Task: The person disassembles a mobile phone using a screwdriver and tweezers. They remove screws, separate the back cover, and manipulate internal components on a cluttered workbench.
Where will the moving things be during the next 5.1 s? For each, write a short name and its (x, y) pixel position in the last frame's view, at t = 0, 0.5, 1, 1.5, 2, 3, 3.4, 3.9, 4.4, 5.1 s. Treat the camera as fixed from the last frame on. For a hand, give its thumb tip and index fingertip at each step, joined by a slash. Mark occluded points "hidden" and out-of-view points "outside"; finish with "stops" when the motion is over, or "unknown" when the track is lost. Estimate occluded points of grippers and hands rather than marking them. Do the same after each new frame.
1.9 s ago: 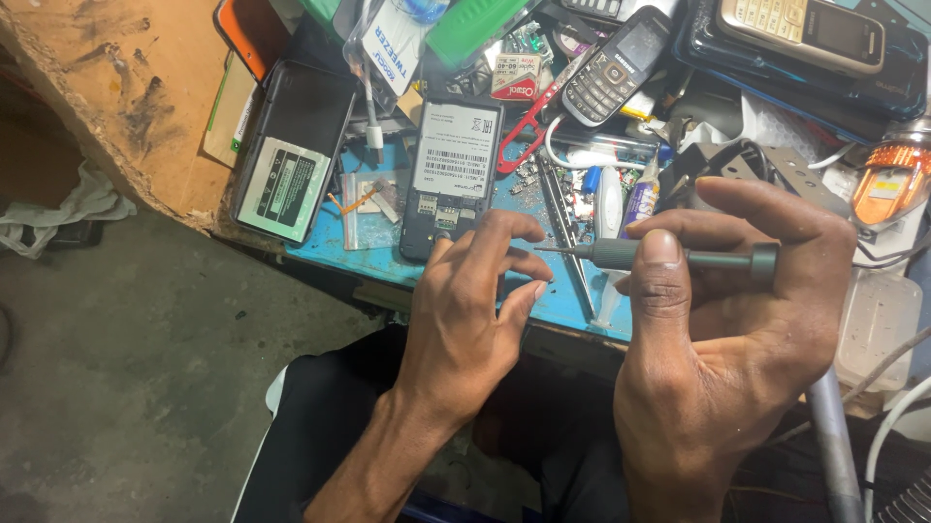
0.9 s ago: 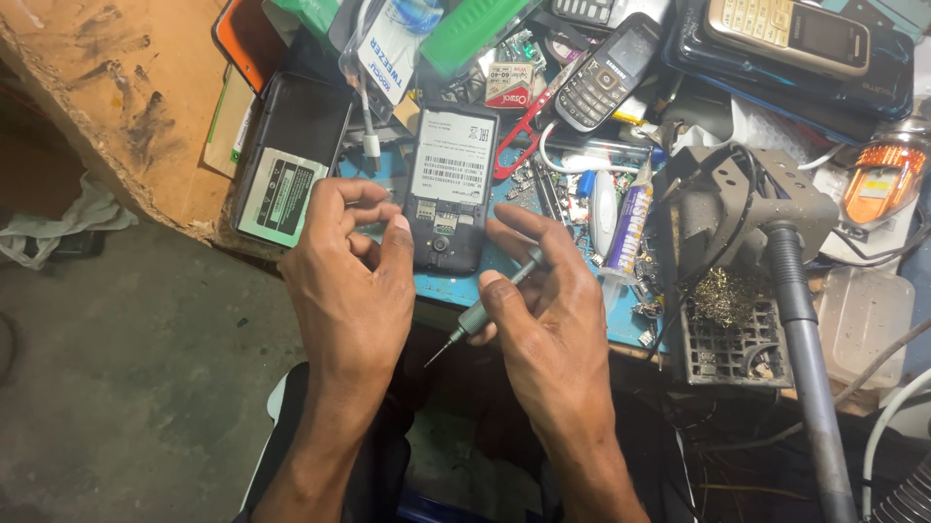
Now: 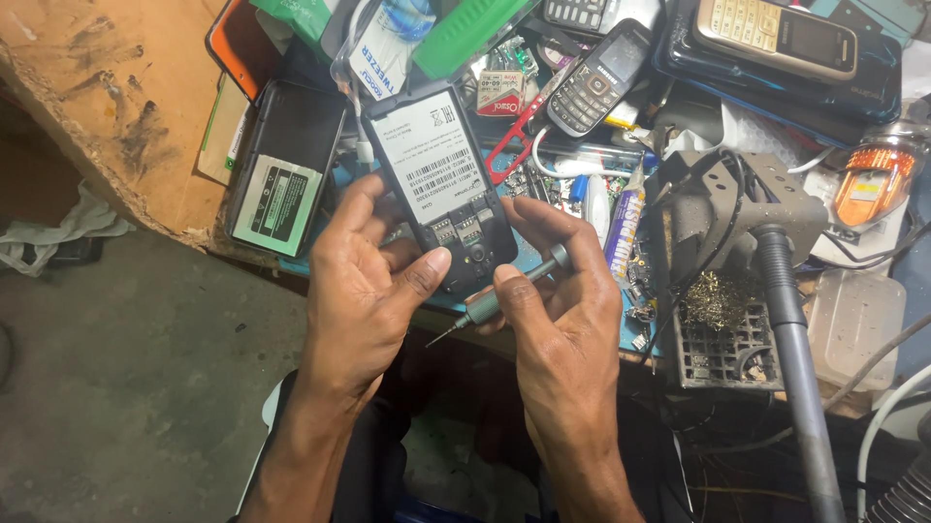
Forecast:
black smartphone without back cover: (439, 185) (410, 187) (411, 187) (411, 189) (411, 192) (407, 192) (407, 192) (408, 191) (416, 206) (405, 224)
gray precision screwdriver: (498, 298) (551, 266) (540, 264) (540, 264) (539, 274) (543, 264) (538, 270) (540, 268) (547, 270) (560, 266)
left hand: (451, 255)/(415, 168) (425, 231)/(378, 188) (432, 233)/(382, 193) (432, 235)/(381, 196) (446, 238)/(385, 214) (443, 236)/(382, 218) (445, 233)/(384, 216) (444, 235)/(382, 222) (430, 246)/(366, 209) (421, 244)/(412, 305)
right hand: (499, 267)/(518, 204) (550, 247)/(581, 202) (521, 251)/(547, 213) (523, 250)/(543, 221) (494, 248)/(526, 214) (517, 233)/(555, 225) (512, 264)/(532, 244) (516, 262)/(535, 227) (520, 257)/(549, 211) (531, 260)/(554, 215)

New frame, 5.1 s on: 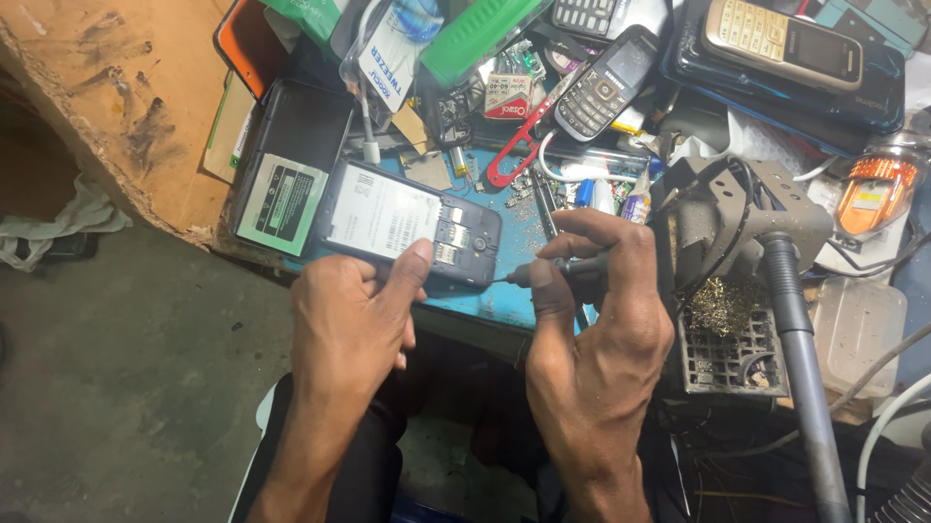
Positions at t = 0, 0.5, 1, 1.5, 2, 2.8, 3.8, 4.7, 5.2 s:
black smartphone without back cover: (412, 225) (421, 243) (426, 239) (430, 242) (429, 241) (420, 238) (420, 262) stops
gray precision screwdriver: (567, 270) (578, 270) (588, 257) (574, 262) (570, 262) (538, 263) (533, 273) (519, 274) (546, 267)
left hand: (427, 245)/(416, 307) (433, 249)/(417, 337) (482, 259)/(480, 223) (488, 257)/(491, 227) (489, 259)/(492, 227) (517, 270)/(526, 244) (552, 306)/(534, 249) (520, 262)/(520, 246) (444, 233)/(516, 247)
right hand: (538, 264)/(562, 219) (553, 254)/(583, 217) (553, 260)/(615, 202) (540, 265)/(587, 209) (536, 266)/(579, 210) (550, 253)/(531, 209) (542, 256)/(515, 236) (526, 268)/(496, 252) (555, 255)/(525, 236)

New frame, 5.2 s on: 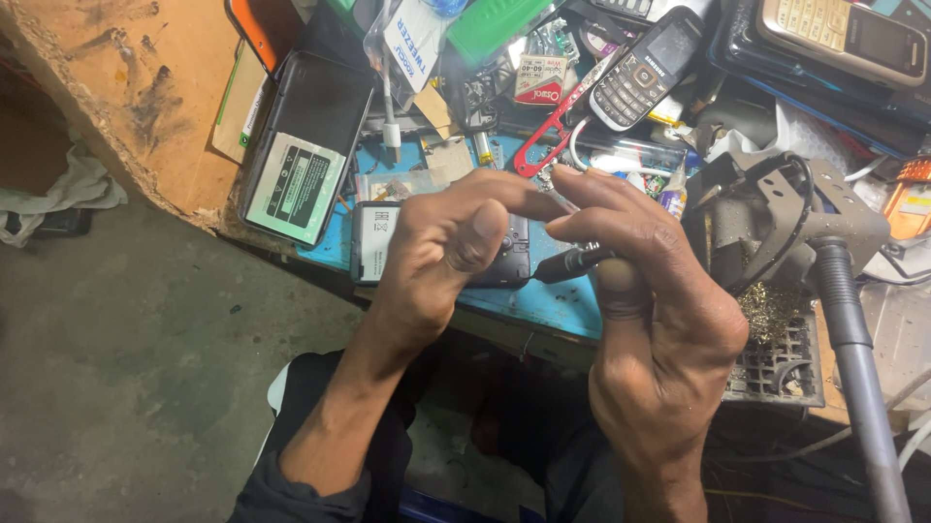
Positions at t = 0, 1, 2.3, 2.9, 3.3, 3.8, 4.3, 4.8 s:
gray precision screwdriver: (585, 257) (572, 263) (568, 266) (564, 271) (566, 272) (571, 274) (591, 253) (598, 252)
left hand: (477, 216)/(546, 236) (431, 189)/(542, 237) (433, 179)/(539, 241) (442, 195)/(542, 249) (451, 220)/(548, 248) (451, 193)/(528, 233) (470, 175)/(509, 234) (470, 167)/(508, 231)
right hand: (594, 245)/(563, 223) (583, 246)/(548, 232) (581, 252)/(544, 240) (581, 255)/(543, 243) (586, 250)/(545, 244) (589, 257)/(555, 245) (543, 280)/(570, 199) (556, 265)/(596, 184)

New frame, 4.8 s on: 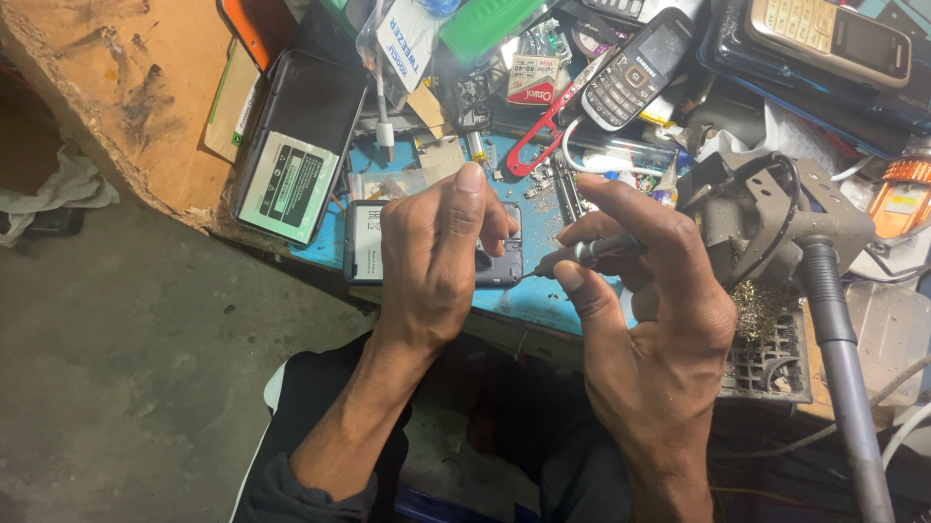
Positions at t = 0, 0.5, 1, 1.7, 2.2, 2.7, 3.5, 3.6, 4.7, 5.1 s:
black smartphone without back cover: (435, 243) (433, 243) (436, 247) (436, 247) (436, 247) (437, 239) (434, 241) (433, 240) (446, 201) (447, 208)
gray precision screwdriver: (594, 251) (658, 246) (676, 248) (717, 253) (751, 269) (559, 336) (524, 358) (523, 358) (588, 260) (576, 331)
left hand: (466, 166)/(504, 231) (539, 260)/(551, 230) (552, 279)/(562, 232) (560, 297)/(589, 254) (479, 186)/(492, 168) (411, 276)/(403, 164) (416, 291)/(367, 157) (416, 293)/(359, 162) (427, 264)/(364, 111) (405, 228)/(365, 87)
right hand: (551, 265)/(591, 184) (612, 245)/(689, 172) (627, 241)/(705, 181) (666, 243)/(771, 198) (714, 256)/(849, 191) (555, 285)/(555, 229) (498, 282)/(529, 251) (500, 285)/(526, 248) (583, 248)/(558, 224) (544, 266)/(542, 237)

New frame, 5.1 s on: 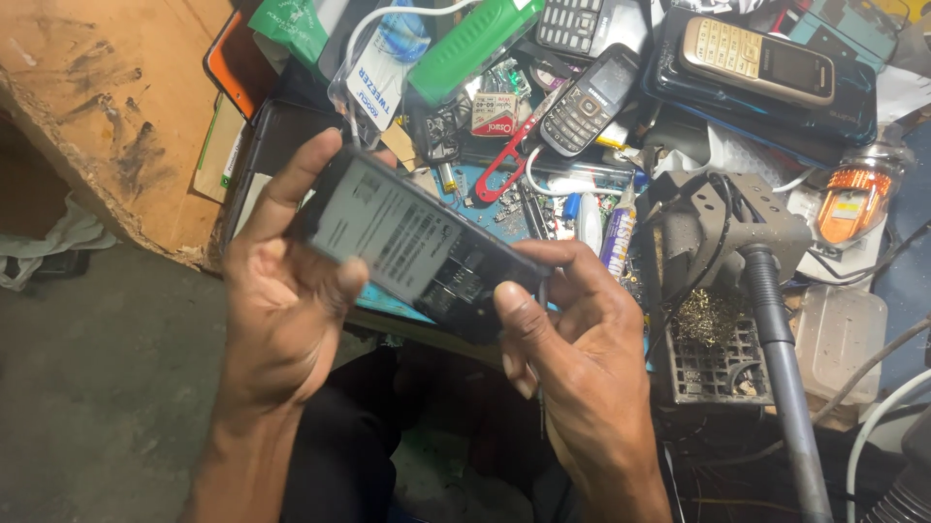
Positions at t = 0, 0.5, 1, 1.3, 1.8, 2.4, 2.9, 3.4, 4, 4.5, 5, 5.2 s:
black smartphone without back cover: (417, 244) (406, 241) (419, 246) (418, 247) (423, 240) (429, 271) (451, 270) (437, 268) (418, 241) (417, 237) (405, 248) (399, 254)
gray precision screwdriver: (543, 349) (532, 331) (509, 309) (509, 311) (521, 313) (514, 397) (528, 379) (523, 377) (508, 389) (510, 325) (498, 341) (493, 348)
left hand: (377, 265)/(340, 142) (395, 232)/(346, 153) (426, 281)/(378, 122) (425, 284)/(378, 120) (431, 269)/(381, 127) (423, 216)/(399, 178) (409, 211)/(409, 186) (371, 199)/(374, 216) (394, 215)/(336, 117) (445, 258)/(368, 108) (422, 273)/(373, 111) (417, 275)/(377, 113)
right hand: (509, 291)/(509, 263) (468, 308)/(481, 277) (503, 329)/(451, 253) (492, 326)/(451, 257) (490, 314)/(461, 251) (532, 281)/(438, 325) (570, 262)/(461, 280) (554, 264)/(478, 245) (543, 267)/(462, 248) (466, 313)/(446, 261) (439, 326)/(429, 263) (440, 333)/(431, 271)

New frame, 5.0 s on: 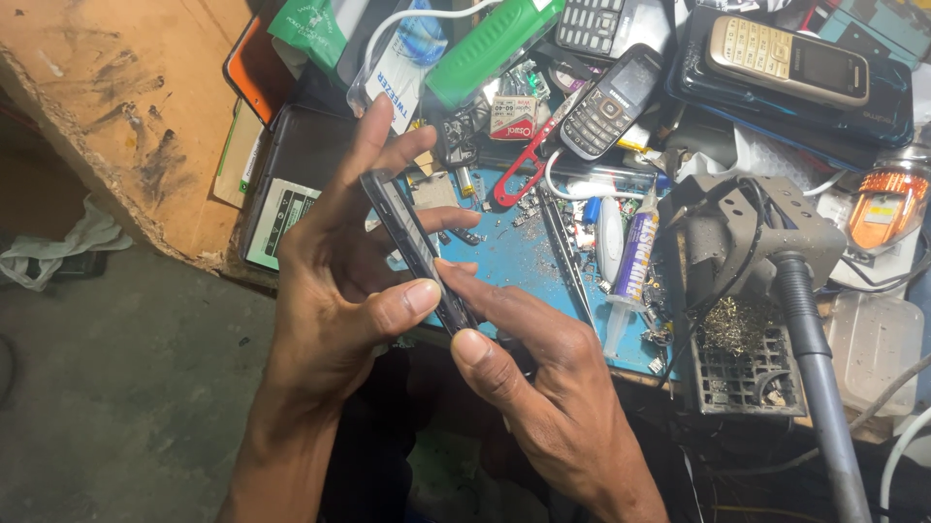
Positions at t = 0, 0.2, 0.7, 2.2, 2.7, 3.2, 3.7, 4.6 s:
black smartphone without back cover: (422, 257) (416, 262) (444, 291) (451, 325) (453, 322) (411, 280) (279, 282) (366, 303)
gray precision screwdriver: (514, 351) (510, 358) (514, 363) (482, 372) (482, 369) (482, 369) (529, 349) (443, 229)
left hand: (439, 283)/(389, 116) (434, 285)/(393, 118) (451, 314)/(452, 153) (477, 347)/(504, 215) (477, 346)/(500, 217) (400, 268)/(404, 178) (202, 247)/(258, 161) (326, 278)/(341, 186)
right hand: (455, 335)/(443, 269) (455, 343)/(446, 278) (457, 370)/(452, 308) (473, 394)/(483, 254) (466, 387)/(472, 260) (414, 383)/(432, 278) (550, 287)/(550, 254) (466, 281)/(439, 239)

